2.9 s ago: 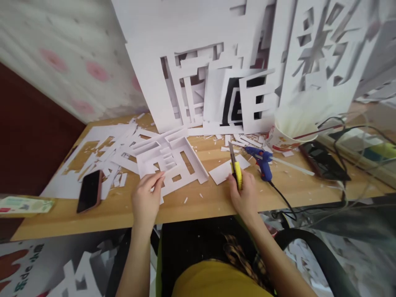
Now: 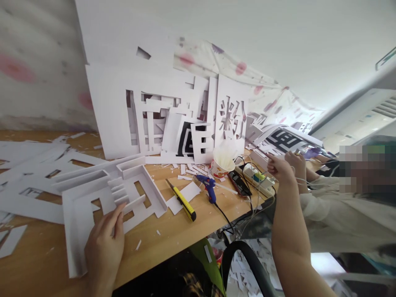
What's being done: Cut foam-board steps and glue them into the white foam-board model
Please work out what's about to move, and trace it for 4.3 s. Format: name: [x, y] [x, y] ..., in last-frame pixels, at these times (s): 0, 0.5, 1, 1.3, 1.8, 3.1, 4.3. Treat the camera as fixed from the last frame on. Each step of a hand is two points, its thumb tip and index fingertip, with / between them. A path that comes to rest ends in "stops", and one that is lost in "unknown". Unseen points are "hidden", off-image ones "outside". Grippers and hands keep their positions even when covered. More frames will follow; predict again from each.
yellow utility knife: [183, 201] [183, 201] [183, 201] [180, 194] [166, 226] [151, 232] [148, 230]
left hand: [122, 213]/[126, 202] [122, 213]/[125, 203] [121, 213]/[125, 202] [119, 214]/[125, 201] [117, 216]/[126, 202] [115, 216]/[126, 200] [114, 218]/[127, 202]

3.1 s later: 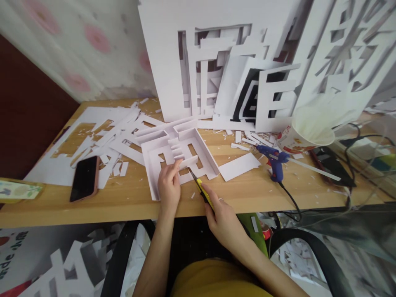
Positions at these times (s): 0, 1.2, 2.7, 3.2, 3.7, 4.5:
yellow utility knife: [203, 191] [200, 188] hidden [224, 214] [218, 210] [218, 210]
small white foam-board piece: [188, 162] [188, 163] [200, 192] stops
left hand: [175, 170]/[183, 159] [174, 171]/[183, 161] [200, 203]/[191, 190] [198, 202]/[196, 197] stops

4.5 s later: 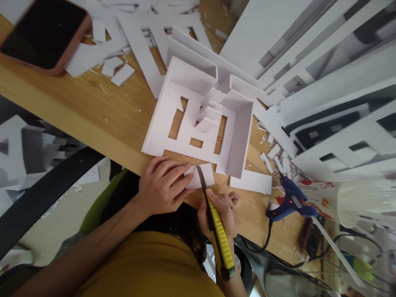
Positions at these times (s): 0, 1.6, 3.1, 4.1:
yellow utility knife: [217, 226] hidden [251, 170] [251, 170]
small white foam-board piece: [199, 176] [202, 179] [206, 234] [197, 191]
left hand: [191, 186]/[192, 178] [192, 187]/[191, 181] [209, 223]/[181, 227] [203, 196]/[188, 188]

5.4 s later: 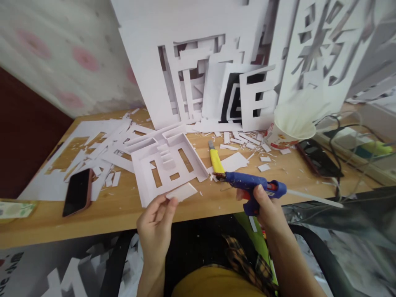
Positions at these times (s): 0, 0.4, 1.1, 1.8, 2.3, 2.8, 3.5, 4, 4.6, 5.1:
blue hot glue gun: [255, 186] [248, 194] [265, 187] [323, 191] [256, 194] [252, 195] [246, 200] [241, 197] [248, 179] [269, 160]
small white foam-board piece: [182, 193] [205, 213] [207, 212] [234, 197] [199, 192] [192, 195] [184, 194] [182, 190] [175, 186] [161, 176]
left hand: [176, 199]/[171, 197] [194, 202]/[198, 205] [198, 207]/[200, 208] [226, 192]/[225, 196] [189, 192]/[188, 198] [182, 194]/[182, 196] [172, 198]/[173, 195] [170, 193]/[172, 191] [166, 189]/[164, 185] [155, 180]/[152, 178]
right hand: [253, 187]/[240, 195] [244, 200]/[234, 202] [262, 187]/[248, 189] [330, 189]/[297, 192] [260, 192]/[240, 188] [252, 196]/[240, 199] [244, 201]/[233, 204] [238, 198]/[226, 191] [239, 177]/[240, 182] [267, 163]/[280, 160]

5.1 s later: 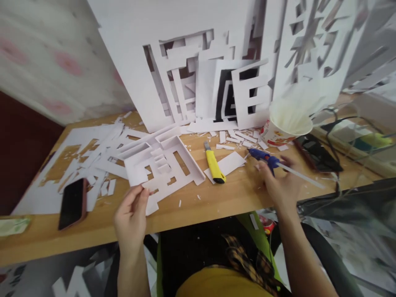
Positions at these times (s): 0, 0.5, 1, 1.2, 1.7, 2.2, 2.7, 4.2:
small white foam-board piece: [155, 184] [163, 172] [167, 172] [168, 173] [168, 171] [168, 172] [168, 172] [166, 176]
left hand: [147, 189]/[146, 187] [157, 176]/[164, 173] [159, 177]/[168, 174] [160, 176]/[168, 174] [161, 176]/[168, 174] [160, 176]/[168, 174] [164, 174]/[168, 169] [159, 181]/[163, 179]
right hand: [263, 163]/[276, 159] [220, 201]/[222, 201] [218, 201]/[218, 202] [217, 200]/[219, 202] [219, 200]/[220, 202] [217, 201]/[219, 202] [217, 201]/[218, 203] [174, 175]/[171, 174]

